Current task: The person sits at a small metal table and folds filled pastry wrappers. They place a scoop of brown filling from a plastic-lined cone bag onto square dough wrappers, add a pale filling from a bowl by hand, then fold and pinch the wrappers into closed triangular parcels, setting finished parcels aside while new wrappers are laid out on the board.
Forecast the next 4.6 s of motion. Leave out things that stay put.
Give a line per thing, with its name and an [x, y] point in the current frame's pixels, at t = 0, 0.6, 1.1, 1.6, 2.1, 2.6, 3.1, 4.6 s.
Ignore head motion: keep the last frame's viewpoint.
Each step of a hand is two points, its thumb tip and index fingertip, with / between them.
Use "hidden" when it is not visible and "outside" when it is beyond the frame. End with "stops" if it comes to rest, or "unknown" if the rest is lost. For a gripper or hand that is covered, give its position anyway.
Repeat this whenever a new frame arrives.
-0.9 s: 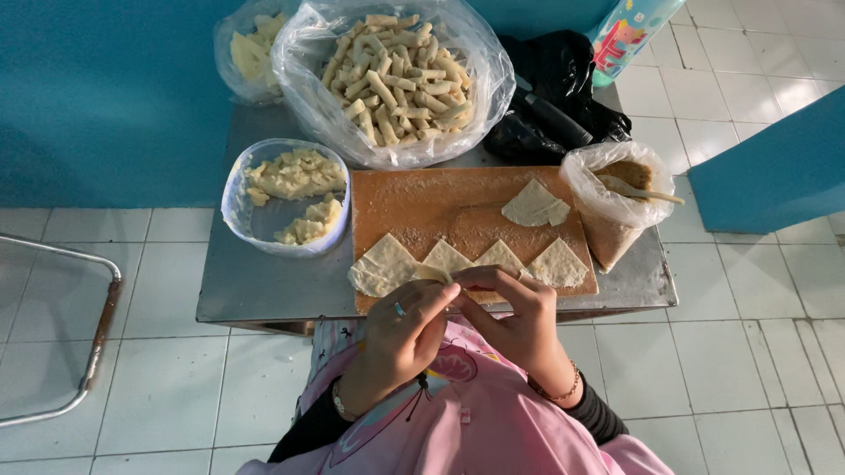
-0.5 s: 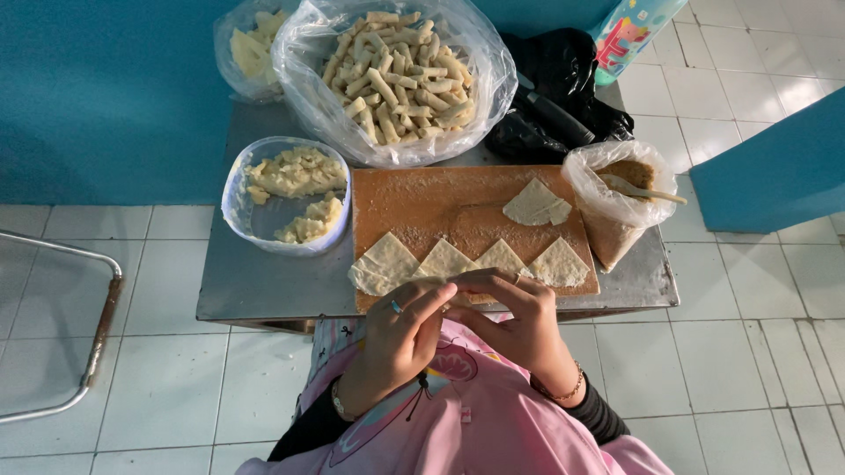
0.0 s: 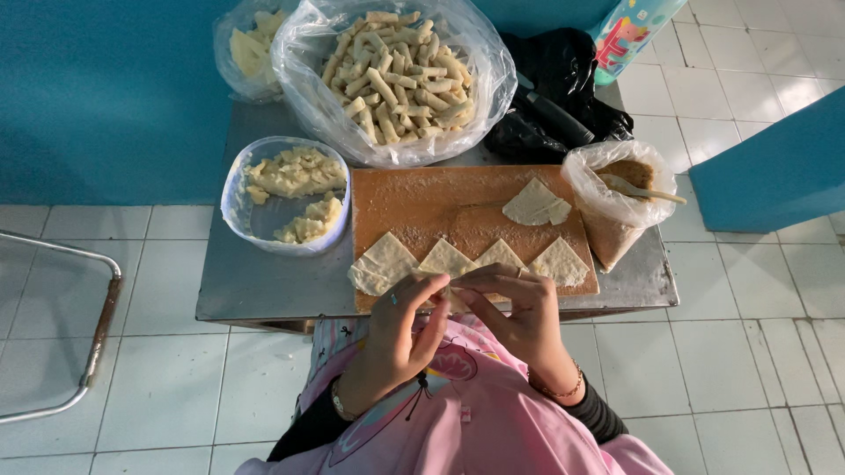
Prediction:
thin pale dough wrapper: hidden [485, 255] [515, 244] [596, 202] [484, 200] stops
yellowish dough wrapper stack: [445, 293] [448, 287] [422, 279] [388, 292] [395, 288] [420, 288] [447, 289] [416, 284]
left hand: [445, 303]/[446, 273] [423, 305]/[399, 292] [390, 298]/[362, 290] [376, 296]/[350, 284] [383, 289]/[363, 281] [425, 290]/[419, 277] [443, 299]/[444, 272] [384, 291]/[359, 275]
right hand: [463, 295]/[459, 283] [516, 242]/[500, 239] [570, 220]/[551, 206] [615, 181]/[604, 180] [471, 200]/[472, 192] [481, 276]/[476, 256] [453, 308]/[458, 279] [531, 240]/[509, 238]

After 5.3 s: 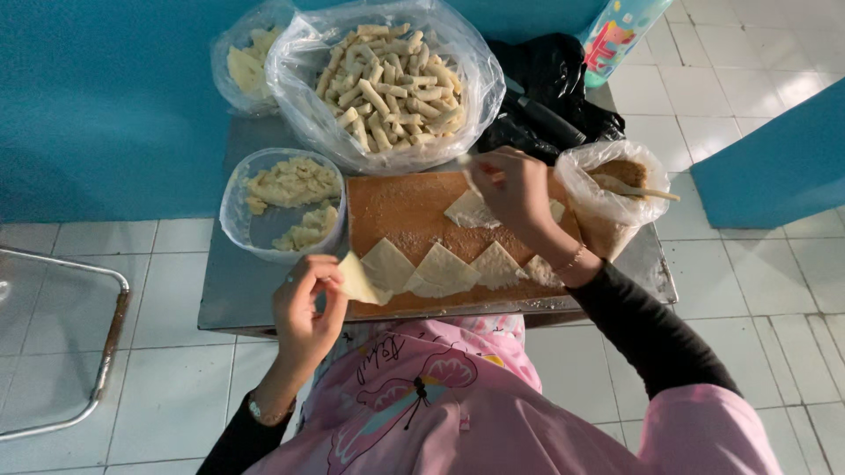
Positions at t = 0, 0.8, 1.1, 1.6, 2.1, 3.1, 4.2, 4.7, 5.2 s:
thin pale dough wrapper: [469, 172] [417, 192] [379, 207] stops
yellowish dough wrapper stack: [357, 281] [283, 301] stops
thin pale dough wrapper: [387, 267] [387, 267] [387, 267] [387, 267] [387, 267] [387, 267] [362, 274] [361, 275] [368, 268]
left hand: [336, 284]/[333, 280] [208, 252]/[193, 227] [188, 212]/[234, 180] [245, 246]/[249, 181] [255, 241]/[244, 181] [208, 228]/[213, 197] [396, 312]/[393, 280] stops
right hand: [477, 168]/[476, 160] [358, 193]/[354, 190] [340, 204]/[327, 193] [350, 236]/[315, 209] [357, 247]/[322, 221] [420, 252]/[395, 246] [399, 290]/[383, 261] [390, 313]/[384, 272] [406, 281]/[404, 238]

